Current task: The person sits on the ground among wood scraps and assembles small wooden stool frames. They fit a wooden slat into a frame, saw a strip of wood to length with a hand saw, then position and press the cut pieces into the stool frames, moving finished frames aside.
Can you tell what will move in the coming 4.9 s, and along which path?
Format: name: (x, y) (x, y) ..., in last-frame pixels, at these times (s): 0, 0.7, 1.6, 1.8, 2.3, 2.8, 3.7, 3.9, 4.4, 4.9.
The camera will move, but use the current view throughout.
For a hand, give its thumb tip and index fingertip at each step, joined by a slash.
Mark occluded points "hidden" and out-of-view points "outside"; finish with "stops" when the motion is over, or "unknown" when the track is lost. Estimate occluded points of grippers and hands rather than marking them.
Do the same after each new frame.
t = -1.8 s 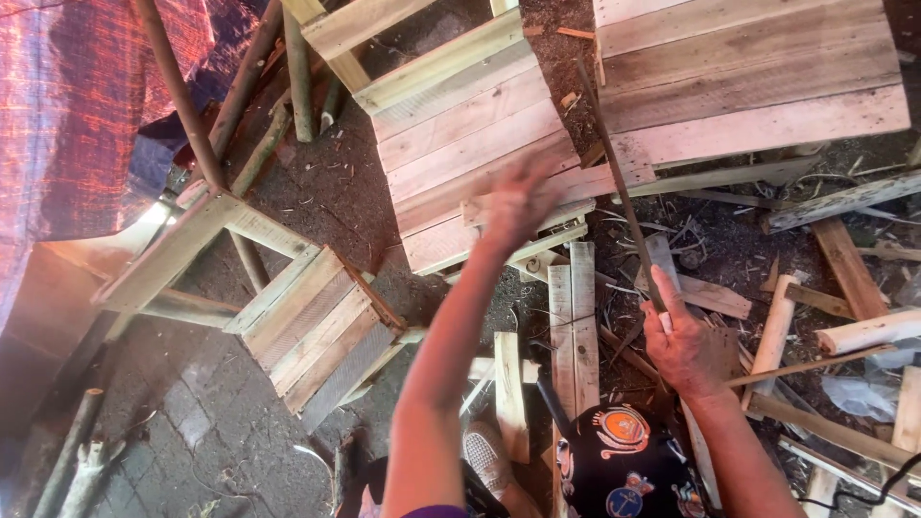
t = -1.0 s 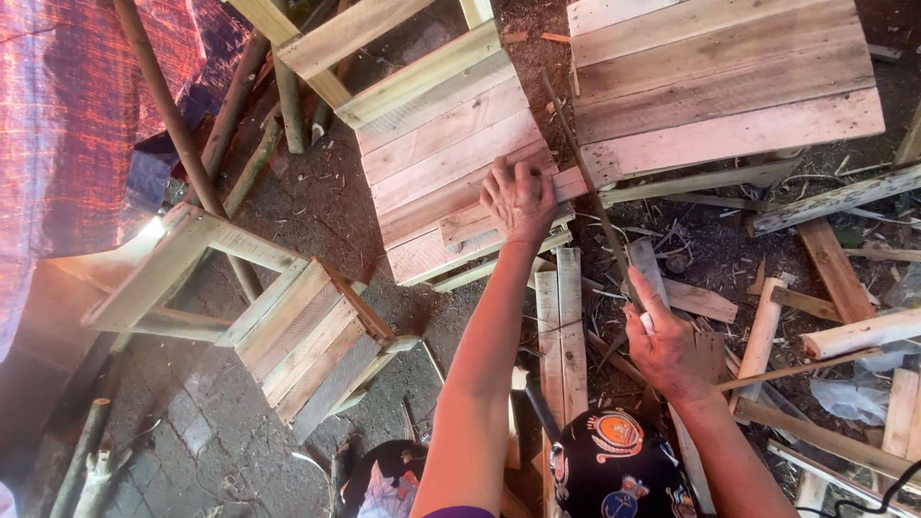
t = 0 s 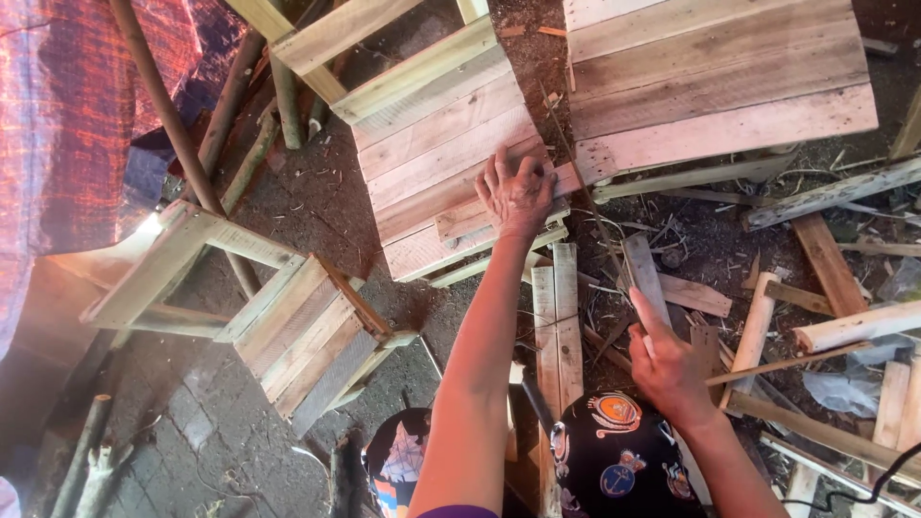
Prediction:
hand saw: (600, 230) (596, 221) (588, 198) (605, 237) (604, 234) (595, 212) (589, 200) (581, 179) (576, 177) (599, 223)
right hand: (638, 338)/(632, 291) (633, 324)/(633, 280) (628, 301)/(620, 255) (637, 350)/(636, 306) (642, 346)/(640, 302) (633, 323)/(626, 270) (631, 303)/(622, 253) (617, 276)/(610, 227) (610, 265)/(605, 220) (639, 325)/(635, 277)

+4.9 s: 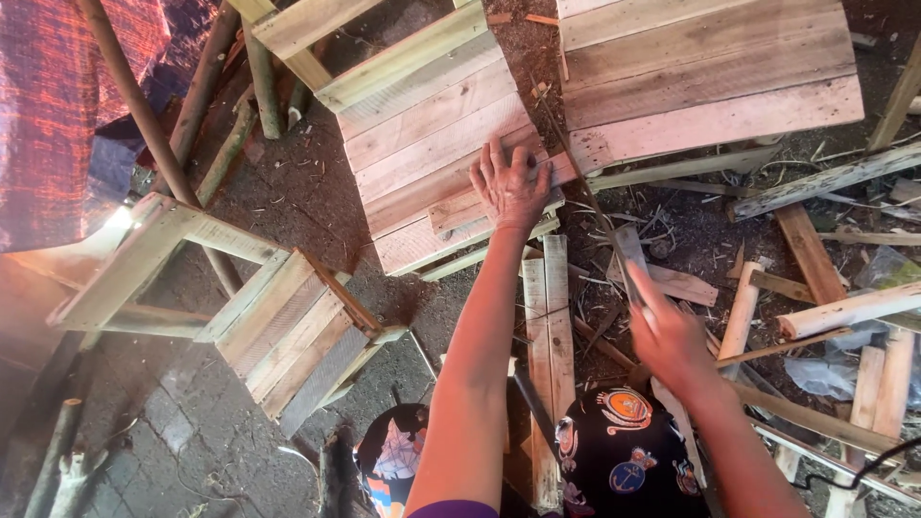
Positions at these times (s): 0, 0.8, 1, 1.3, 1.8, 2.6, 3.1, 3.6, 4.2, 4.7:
hand saw: (594, 206) (564, 149) (587, 200) (607, 238) (610, 245) (623, 268) (561, 146) (606, 242) (627, 279) (563, 159)
left hand: (551, 166)/(527, 164) (549, 184)/(534, 161) stops
right hand: (637, 307)/(631, 259) (600, 242)/(594, 195) (628, 300)/(620, 252) (651, 345)/(645, 296) (655, 352)/(644, 308) (662, 385)/(660, 335) (593, 232)/(585, 186) (645, 336)/(632, 295) (671, 410)/(674, 359) (597, 243)/(587, 196)

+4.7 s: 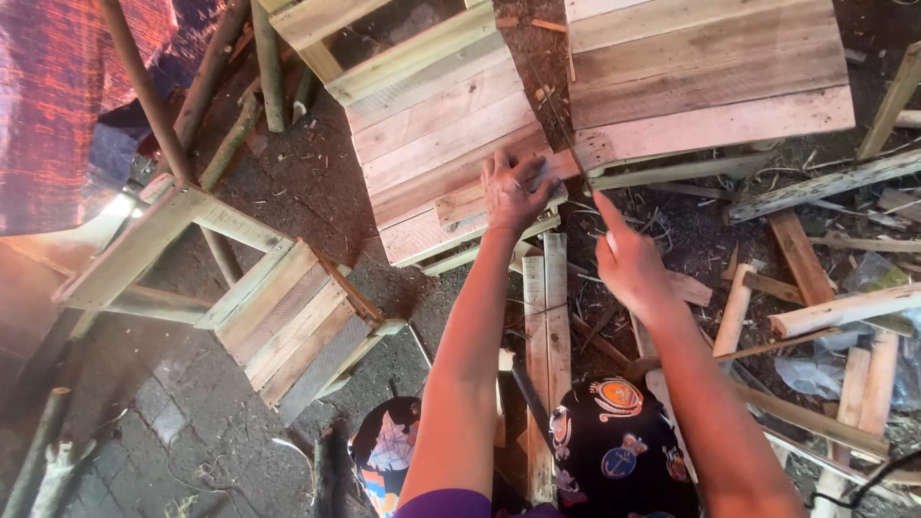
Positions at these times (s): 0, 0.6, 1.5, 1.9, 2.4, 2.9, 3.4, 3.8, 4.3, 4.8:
hand saw: (574, 155) (582, 169) (568, 143) (634, 276) (585, 159) (602, 202) (634, 259) (583, 153) (636, 272) (585, 169)
right hand: (605, 238)/(597, 192) (614, 258)/(606, 211) (599, 221)/(592, 178) (669, 397)/(671, 350) (615, 254)/(604, 208) (637, 297)/(628, 249) (668, 371)/(661, 323) (615, 240)/(606, 194) (676, 397)/(680, 347) (619, 259)/(612, 216)

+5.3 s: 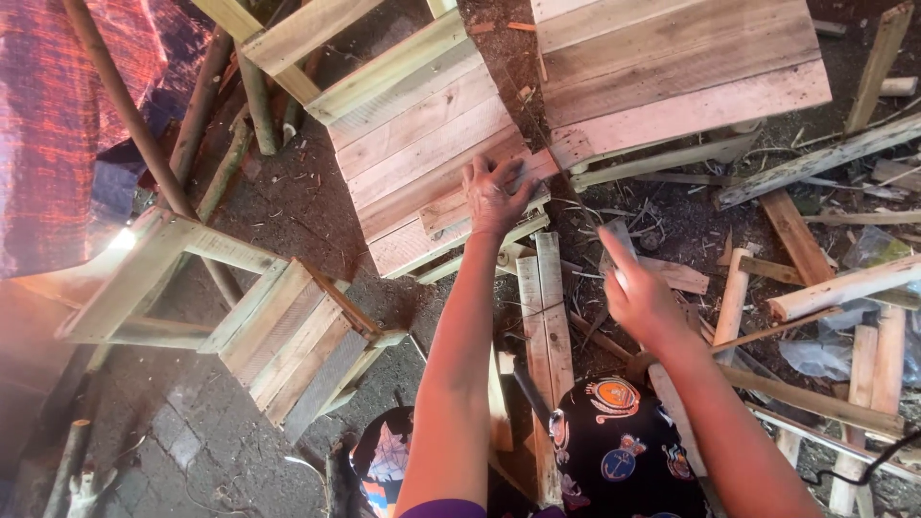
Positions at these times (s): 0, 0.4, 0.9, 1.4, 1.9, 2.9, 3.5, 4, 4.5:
hand saw: (571, 184) (592, 232) (552, 152) (600, 244) (579, 215) (612, 265) (591, 232) (545, 155) (607, 256)
right hand: (618, 276)/(605, 232) (632, 329)/(625, 284) (588, 232)/(578, 185) (648, 341)/(632, 295) (620, 308)/(609, 254) (656, 374)/(649, 323) (635, 337)/(633, 290) (583, 236)/(573, 189) (656, 366)/(648, 318)

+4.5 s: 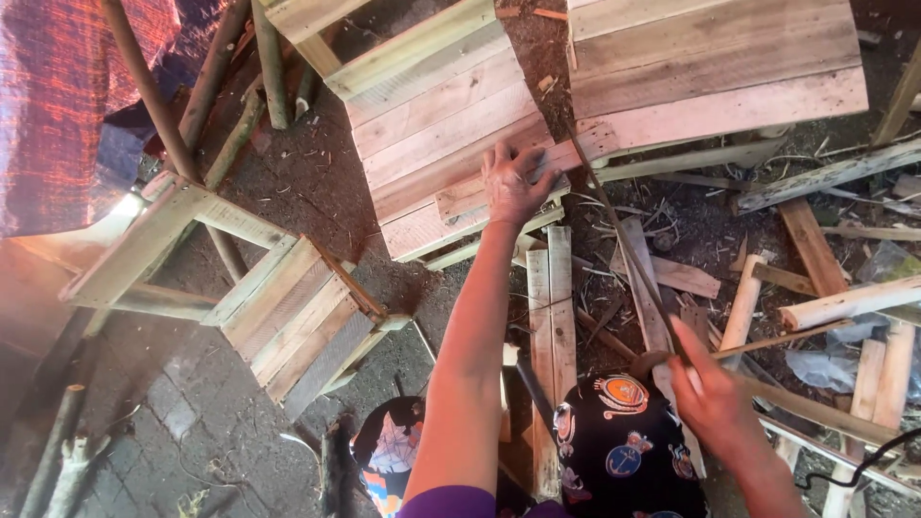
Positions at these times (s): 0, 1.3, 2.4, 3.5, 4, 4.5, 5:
hand saw: (630, 252) (606, 214) (599, 171) (655, 80) hidden hidden hidden
pale wooden slat: (508, 180) (506, 180) (512, 186) (421, 332) (430, 371) (378, 409) (396, 374)
small square wood offcut: hidden hidden (603, 151) (493, 287) (480, 324) (459, 310) (443, 298)
left hand: (554, 175)/(542, 153) (553, 175)/(539, 155) (558, 181)/(545, 158) (453, 337)/(439, 300) (463, 370)/(443, 342) (364, 379)/(356, 377) (351, 405)/(347, 391)
right hand: (672, 365)/(669, 317) (636, 312)/(635, 262) (635, 273)/(637, 228) (617, 171)/(644, 125) (478, 343)/(464, 333) (419, 309)/(408, 308) (437, 349)/(418, 333)

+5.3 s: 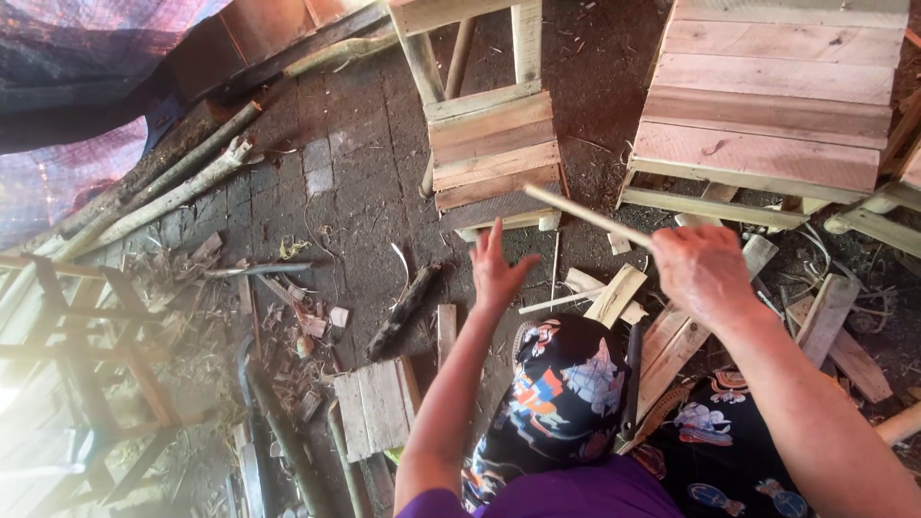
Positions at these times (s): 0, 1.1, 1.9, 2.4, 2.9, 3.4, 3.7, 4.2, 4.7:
pale wooden slat: (604, 223) (625, 193) (624, 192) (625, 196) (632, 195) (641, 192) stops
bunch of short seat slats: (497, 173) (494, 158) (498, 151) (503, 146) (505, 142) (500, 148) (500, 154) (499, 160) (510, 140)
left hand: (544, 259)/(501, 218) (480, 192)/(485, 184) (482, 170)/(485, 143) (491, 174)/(496, 117) (490, 139)/(490, 111) (483, 145)/(483, 135) (487, 147)/(486, 138) (483, 157)/(485, 142) (495, 142)/(493, 128)
right hand: (655, 247)/(662, 252) (672, 225)/(674, 230) (667, 229)/(673, 233) (669, 231)/(674, 245) (675, 236)/(684, 246) (682, 235)/(687, 247) stops

